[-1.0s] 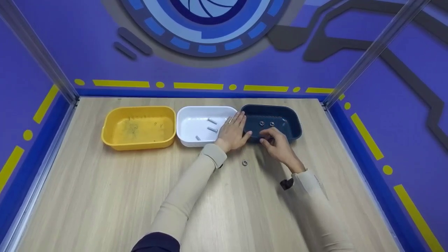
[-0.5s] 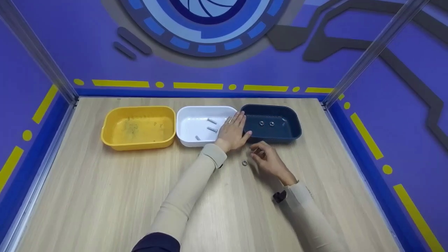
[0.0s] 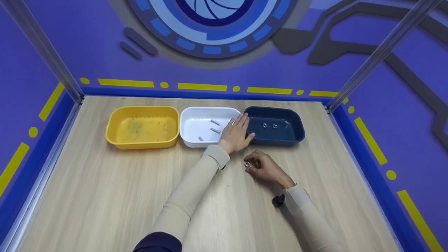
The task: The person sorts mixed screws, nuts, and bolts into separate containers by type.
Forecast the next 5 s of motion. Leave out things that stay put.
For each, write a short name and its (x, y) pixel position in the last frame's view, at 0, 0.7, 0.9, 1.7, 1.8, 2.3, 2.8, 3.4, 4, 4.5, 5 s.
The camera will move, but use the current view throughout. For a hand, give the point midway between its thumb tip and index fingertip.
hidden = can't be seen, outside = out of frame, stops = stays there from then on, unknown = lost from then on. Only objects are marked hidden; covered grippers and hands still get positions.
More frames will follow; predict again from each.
silver hex nut: (247, 165) (247, 164) (247, 163) (254, 155) (256, 154) (263, 143) (268, 134) (273, 127) (273, 127) (272, 131) (270, 133)
right hand: (248, 167) (248, 167) (248, 167) (256, 159) (257, 157) (263, 147) (268, 138) (274, 130) stops

